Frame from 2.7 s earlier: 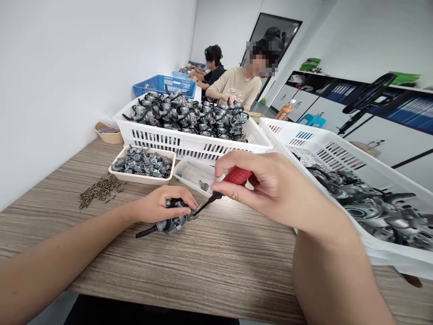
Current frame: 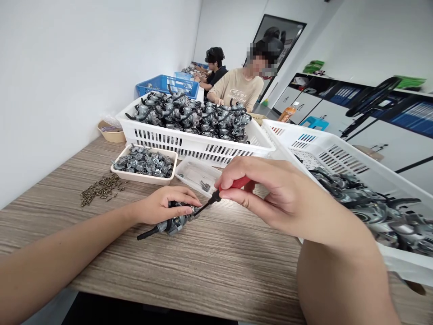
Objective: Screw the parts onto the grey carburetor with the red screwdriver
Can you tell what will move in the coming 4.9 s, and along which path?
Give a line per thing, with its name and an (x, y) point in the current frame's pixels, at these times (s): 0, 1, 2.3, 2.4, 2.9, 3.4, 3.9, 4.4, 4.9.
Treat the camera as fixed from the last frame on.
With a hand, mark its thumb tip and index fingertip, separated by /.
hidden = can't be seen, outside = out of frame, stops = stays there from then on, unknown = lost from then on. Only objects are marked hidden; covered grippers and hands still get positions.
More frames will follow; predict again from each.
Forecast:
red-handled screwdriver: (228, 188) (230, 185) (228, 186) (229, 190) (231, 194) (229, 200) (230, 198) (229, 187) (231, 191)
right hand: (221, 196)/(223, 194) (232, 191)/(218, 181) (221, 182)/(226, 178) (228, 187)/(223, 187) (229, 207)/(225, 194) (211, 211)/(215, 202) (227, 202)/(219, 200) (229, 197)/(223, 186) (214, 193)/(221, 187)

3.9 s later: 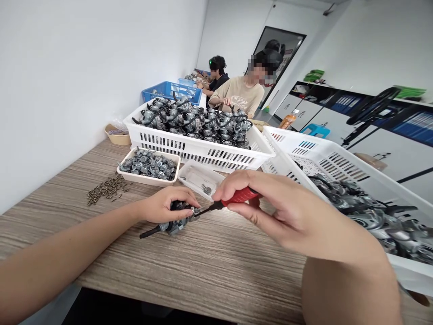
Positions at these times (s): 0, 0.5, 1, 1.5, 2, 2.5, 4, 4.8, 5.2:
red-handled screwdriver: (231, 200) (230, 189) (232, 193) (229, 194) (231, 193) (233, 193) (230, 194) (234, 194) (236, 204)
left hand: (193, 213)/(200, 210) (193, 213)/(200, 210) (193, 213)/(200, 210) (193, 213)/(200, 211) (193, 213)/(200, 210) (194, 215)/(202, 210) (191, 223)/(199, 212) stops
right hand: (229, 203)/(221, 201) (230, 199)/(225, 188) (216, 195)/(223, 189) (225, 199)/(216, 187) (239, 202)/(223, 193) (215, 196)/(228, 190) (214, 199)/(223, 190) (219, 201)/(227, 193) (231, 209)/(227, 211)

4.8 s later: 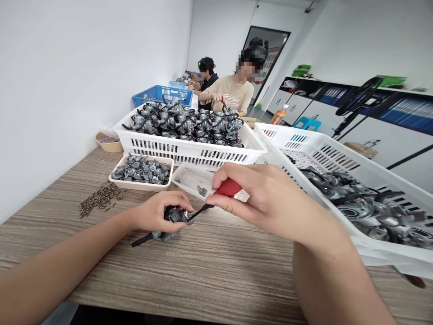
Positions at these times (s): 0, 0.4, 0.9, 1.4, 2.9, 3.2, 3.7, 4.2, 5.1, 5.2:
red-handled screwdriver: (222, 193) (223, 204) (217, 196) (220, 198) (220, 193) (223, 202) (223, 201) (222, 197) stops
right hand: (206, 202)/(216, 193) (218, 209)/(214, 212) (209, 204)/(212, 197) (211, 207)/(212, 203) (206, 211)/(216, 193) (229, 206)/(215, 205) (215, 209)/(216, 204) (204, 199)/(223, 198) (214, 204)/(216, 201) (212, 202)/(218, 199)

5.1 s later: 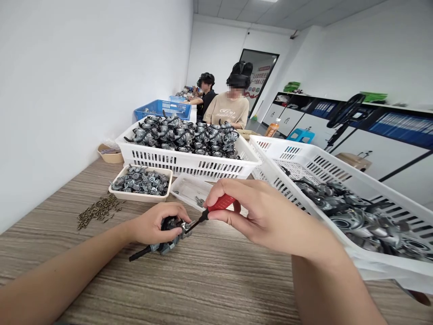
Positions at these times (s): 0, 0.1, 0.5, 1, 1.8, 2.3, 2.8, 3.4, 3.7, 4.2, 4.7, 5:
right hand: (208, 214)/(211, 211) (207, 212)/(213, 209) (204, 206)/(219, 207) (220, 215)/(217, 214) (199, 208)/(211, 204) (215, 208)/(209, 210) (207, 207)/(212, 205) (207, 205)/(211, 200) (207, 203)/(211, 199) (207, 204)/(212, 200) (208, 206)/(214, 205) (217, 213)/(207, 209)

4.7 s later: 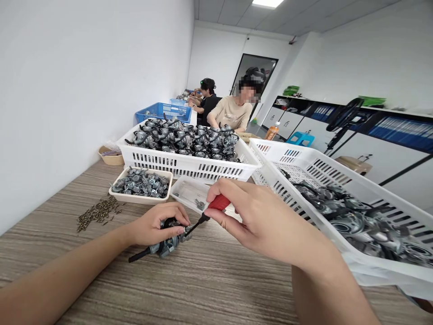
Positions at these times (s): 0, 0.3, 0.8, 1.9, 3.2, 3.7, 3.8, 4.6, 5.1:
grey carburetor with black hose: (168, 237) (168, 237) (168, 236) (167, 240) (185, 256) (190, 258) (192, 259) (193, 246) (189, 244)
red-handled screwdriver: (214, 208) (214, 210) (213, 212) (233, 206) (203, 239) (205, 233) (207, 234) (208, 224) (207, 225)
left hand: (184, 229)/(187, 229) (184, 229)/(187, 228) (185, 229)/(186, 229) (185, 230)/(186, 221) (185, 242)/(186, 232) (181, 240)/(182, 236) (181, 242)/(182, 237) (186, 228)/(190, 227) (187, 226)/(188, 225)
right hand: (207, 209)/(213, 208) (216, 216)/(206, 212) (214, 213)/(210, 215) (235, 217)/(218, 207) (183, 266)/(187, 229) (192, 268)/(188, 233) (192, 266)/(188, 232) (194, 251)/(192, 222) (188, 246)/(190, 219)

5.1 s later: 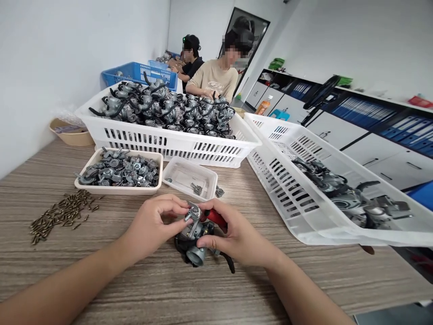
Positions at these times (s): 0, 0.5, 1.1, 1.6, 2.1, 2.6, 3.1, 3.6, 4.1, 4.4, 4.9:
grey carburetor with black hose: (194, 239) (193, 239) (193, 242) (195, 241) (193, 241) (194, 238) (195, 230) stops
red-handled screwdriver: (214, 218) (214, 219) (215, 220) (216, 219) (216, 219) (217, 220) (222, 212) (249, 198) (248, 200) stops
left hand: (190, 219)/(191, 217) (192, 221)/(189, 217) (195, 222)/(188, 221) (194, 221)/(193, 219) (192, 220)/(192, 222) (190, 220)/(190, 211) (154, 180)/(156, 188) (69, 232)/(67, 223) (79, 227)/(87, 229) (82, 227)/(82, 221) (88, 216)/(90, 218)
right hand: (195, 246)/(193, 210) (192, 233)/(190, 211) (192, 232)/(192, 216) (197, 220)/(194, 216) (197, 220)/(193, 217) (200, 221)/(196, 215) (201, 219)/(203, 210) (234, 191)/(234, 194) (233, 195)/(233, 199) stops

